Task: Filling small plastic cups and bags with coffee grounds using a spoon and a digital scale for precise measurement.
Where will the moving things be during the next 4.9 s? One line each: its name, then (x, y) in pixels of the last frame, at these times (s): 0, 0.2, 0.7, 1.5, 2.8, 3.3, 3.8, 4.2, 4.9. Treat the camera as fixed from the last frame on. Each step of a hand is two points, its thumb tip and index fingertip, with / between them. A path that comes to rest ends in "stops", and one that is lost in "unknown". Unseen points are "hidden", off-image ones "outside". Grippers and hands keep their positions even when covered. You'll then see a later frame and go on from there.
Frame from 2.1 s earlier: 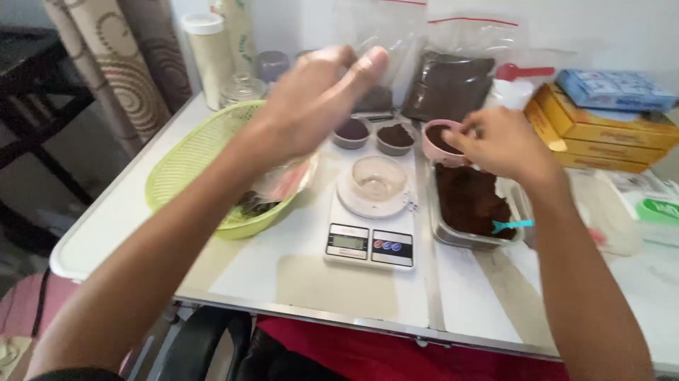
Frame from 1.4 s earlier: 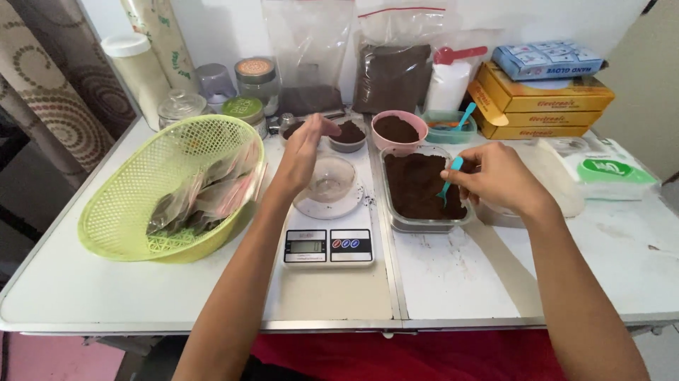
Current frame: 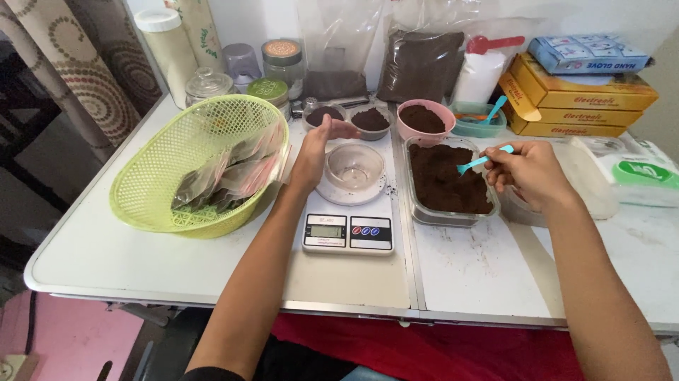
turquoise plastic spoon: (480, 161) (481, 160) (482, 159) (484, 159) (475, 164) (480, 155) (393, 139) (429, 131) (486, 155)
left hand: (326, 116)/(358, 132) (317, 114)/(354, 130) (298, 117)/(342, 128) (318, 122)/(350, 138) (366, 256)/(316, 181) (338, 204)/(315, 169) (315, 140)/(321, 142) (307, 127)/(335, 136) (309, 134)/(332, 143)
right hand: (486, 152)/(485, 163) (489, 151)/(485, 158) (489, 150)/(483, 156) (492, 148)/(487, 157) (483, 153)/(475, 161) (490, 145)/(483, 152) (401, 125)/(399, 131) (447, 116)/(439, 125) (505, 149)/(497, 147)

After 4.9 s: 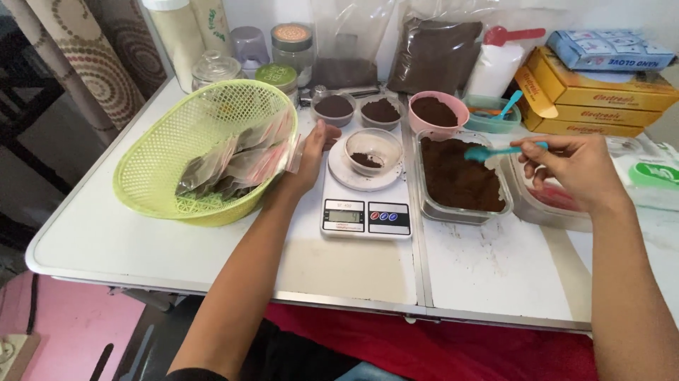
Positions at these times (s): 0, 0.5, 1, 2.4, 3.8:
turquoise plastic spoon: (504, 151) (497, 155) (505, 159) (501, 134) (453, 135)
right hand: (524, 146)/(515, 143) (509, 155)/(503, 154) (525, 153)/(515, 153) (523, 119)/(515, 132) (476, 123)/(471, 130)

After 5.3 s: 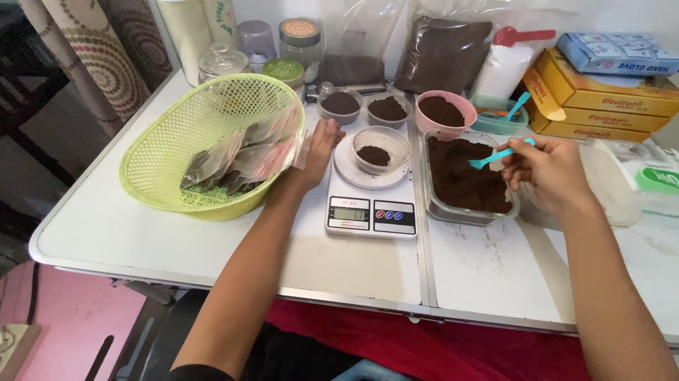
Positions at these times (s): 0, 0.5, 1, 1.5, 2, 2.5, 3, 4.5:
turquoise plastic spoon: (496, 157) (501, 155) (498, 154) (487, 138) (409, 145) (521, 149) (487, 168) (480, 167)
right hand: (509, 141)/(498, 151) (525, 144)/(519, 150) (518, 145)/(517, 150) (511, 129)/(507, 142) (414, 146)/(409, 145) (541, 118)/(528, 141) (495, 139)/(490, 165) (493, 143)/(485, 160)

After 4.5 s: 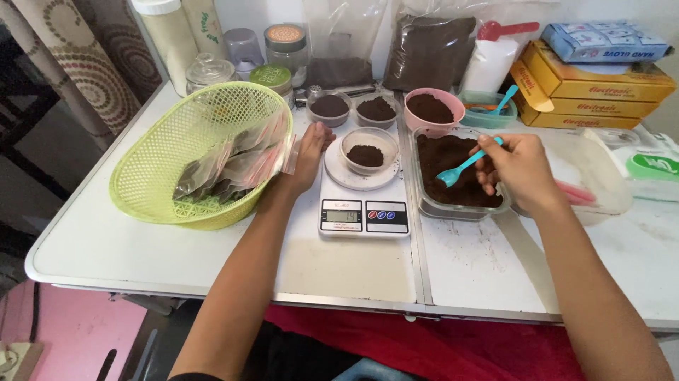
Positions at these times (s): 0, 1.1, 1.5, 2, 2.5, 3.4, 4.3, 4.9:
turquoise plastic spoon: (469, 162) (451, 132) (498, 135) (466, 158) (491, 150) (487, 166) (473, 159) (475, 149)
left hand: (319, 123)/(334, 133) (318, 123)/(333, 135) (319, 126)/(332, 134) (319, 122)/(334, 134) (319, 124)/(333, 133) (348, 85)/(380, 76) (330, 77)/(347, 90) (323, 74)/(345, 88)
right hand: (480, 137)/(473, 154) (468, 120)/(459, 127) (521, 113)/(507, 130) (476, 140)/(470, 153) (502, 130)/(494, 148) (485, 156)/(489, 173) (486, 142)/(479, 152) (490, 134)/(482, 141)

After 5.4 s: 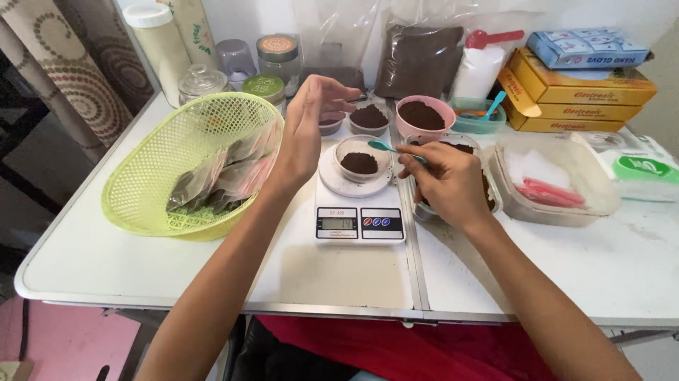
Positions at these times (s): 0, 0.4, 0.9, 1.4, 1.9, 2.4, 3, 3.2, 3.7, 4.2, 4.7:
turquoise plastic spoon: (397, 151) (472, 135) (473, 150) (459, 165) (475, 186) (527, 190) stops
small clear zip bag with red seal: hidden hidden hidden hidden hidden hidden (552, 172) (571, 143) (450, 163) (433, 166) (408, 159)
left hand: (311, 81)/(346, 92) (311, 80)/(341, 95) (298, 81)/(336, 102) (282, 81)/(326, 98) (278, 82)/(328, 99) (283, 79)/(330, 96) (292, 79)/(333, 98) (339, 95)/(345, 100) (430, 173)/(435, 137) (432, 169)/(420, 139) (425, 178)/(425, 143)
right hand: (404, 154)/(398, 148) (490, 116)/(478, 127) (498, 121)/(485, 140) (481, 134)/(468, 152) (493, 161)/(504, 182) (549, 170)/(560, 170) (569, 171)/(554, 173) (569, 145)/(568, 137) (461, 169)/(472, 148) (441, 155)/(443, 139) (426, 166)/(425, 149)

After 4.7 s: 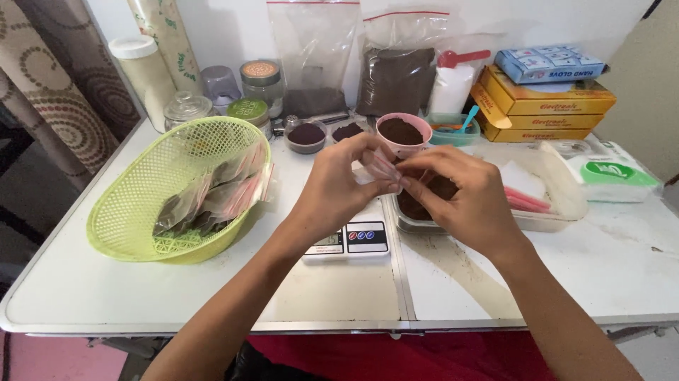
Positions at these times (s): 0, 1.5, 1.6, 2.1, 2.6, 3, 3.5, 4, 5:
small clear zip bag with red seal: (382, 173) (391, 202) (384, 219) (370, 222) (371, 225) (371, 226) (369, 227) (384, 222) (400, 186)
left hand: (400, 190)/(397, 157) (395, 158)/(402, 155) (390, 154)/(397, 171) (354, 146)/(379, 190) (355, 148)/(382, 188) (354, 144)/(385, 182) (357, 144)/(393, 184) (384, 163)/(404, 182) (395, 169)/(377, 184)
right hand: (399, 178)/(397, 163) (390, 196)/(399, 184) (378, 207)/(382, 196) (376, 212)/(368, 203) (375, 217)/(367, 206) (379, 213)/(370, 207) (374, 218)/(367, 211) (379, 220)/(383, 225) (403, 185)/(406, 198)

